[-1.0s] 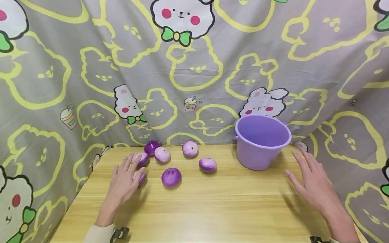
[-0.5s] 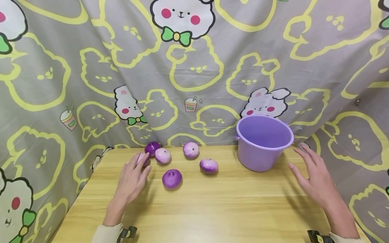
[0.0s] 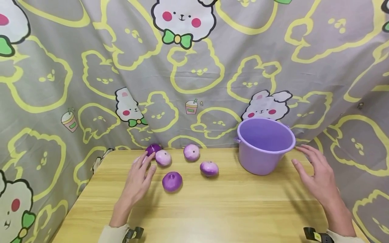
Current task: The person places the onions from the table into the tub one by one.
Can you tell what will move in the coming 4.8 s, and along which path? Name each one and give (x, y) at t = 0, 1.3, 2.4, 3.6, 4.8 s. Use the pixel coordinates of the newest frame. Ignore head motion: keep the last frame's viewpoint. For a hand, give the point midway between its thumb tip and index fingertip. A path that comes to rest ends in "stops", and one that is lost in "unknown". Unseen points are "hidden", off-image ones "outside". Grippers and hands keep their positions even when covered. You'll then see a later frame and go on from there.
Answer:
left hand: (154, 161) (179, 156) (201, 158) (210, 163) (213, 168)
right hand: (298, 155) (289, 151) (283, 155) (282, 155) (278, 156)

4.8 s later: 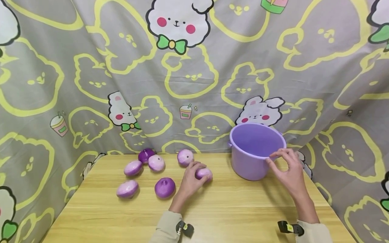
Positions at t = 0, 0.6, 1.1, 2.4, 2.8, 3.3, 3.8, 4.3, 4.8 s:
pale purple onion: (204, 175) (205, 175) (203, 175) (200, 166) (200, 165) (200, 164) (200, 163) stops
left hand: (207, 173) (209, 176) (207, 175) (204, 167) (203, 166) (204, 164) (204, 164) stops

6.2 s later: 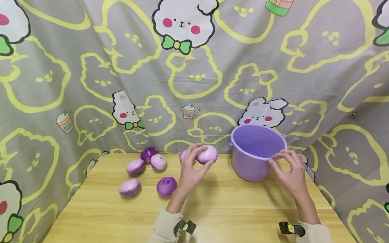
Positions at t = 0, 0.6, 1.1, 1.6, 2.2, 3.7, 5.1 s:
pale purple onion: (207, 155) (212, 152) (217, 149) (222, 147) (225, 146) (240, 141) (240, 144)
lavender plastic tub: (257, 153) (257, 152) (257, 152) (257, 152) (258, 152) (253, 153) (247, 152)
left hand: (210, 157) (217, 153) (221, 150) (226, 149) (230, 147) (245, 143) (246, 145)
right hand: (273, 161) (273, 161) (273, 161) (273, 161) (273, 161) (267, 161) (259, 161)

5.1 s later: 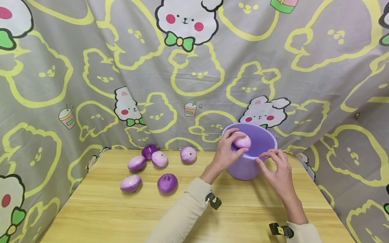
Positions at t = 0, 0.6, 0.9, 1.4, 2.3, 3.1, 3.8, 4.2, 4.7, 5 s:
pale purple onion: (241, 142) (243, 147) (243, 149) (245, 153) stops
left hand: (248, 144) (248, 146) (246, 146) (243, 148) (237, 152) (228, 159) (215, 163) (208, 164) (199, 164) (195, 165)

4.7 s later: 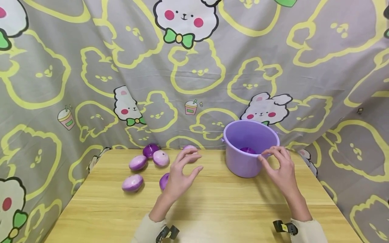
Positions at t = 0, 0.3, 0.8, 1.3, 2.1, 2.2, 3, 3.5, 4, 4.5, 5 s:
left hand: (201, 163) (197, 164) (192, 165) (188, 166) (179, 170) (178, 171) (177, 177) (178, 180) (177, 182) (177, 185) (177, 187)

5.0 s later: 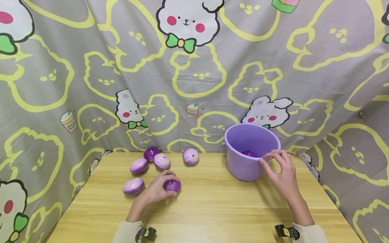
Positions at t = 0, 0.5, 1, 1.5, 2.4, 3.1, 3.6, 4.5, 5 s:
dark purple onion: (172, 186) (172, 185) (172, 183) (173, 178) (172, 171) (174, 168) (175, 167) (183, 163) (186, 160)
left hand: (178, 190) (178, 188) (179, 185) (178, 180) (178, 173) (179, 170) (180, 168) (187, 164) (191, 160)

